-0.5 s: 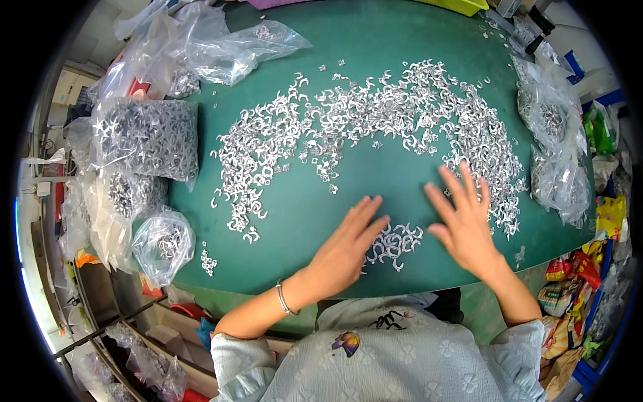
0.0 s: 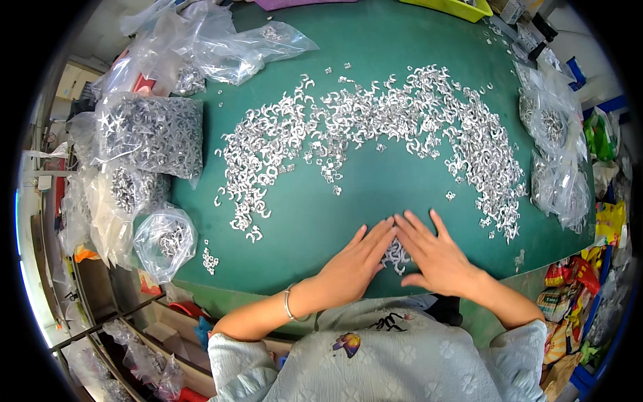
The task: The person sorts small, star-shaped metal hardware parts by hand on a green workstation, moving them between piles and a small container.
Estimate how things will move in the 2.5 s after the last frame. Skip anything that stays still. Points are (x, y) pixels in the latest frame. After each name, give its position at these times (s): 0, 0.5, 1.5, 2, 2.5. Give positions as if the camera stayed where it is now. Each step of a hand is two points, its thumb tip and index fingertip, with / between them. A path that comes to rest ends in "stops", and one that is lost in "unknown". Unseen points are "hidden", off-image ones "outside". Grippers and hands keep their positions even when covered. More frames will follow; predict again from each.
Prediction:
left hand: (376, 265)/(390, 225) (363, 176)/(367, 144) (344, 255)/(352, 221) (344, 261)/(342, 227) (362, 246)/(356, 200)
right hand: (403, 279)/(399, 228) (388, 197)/(385, 153) (413, 237)/(410, 198) (404, 248)/(406, 206) (392, 229)/(389, 187)

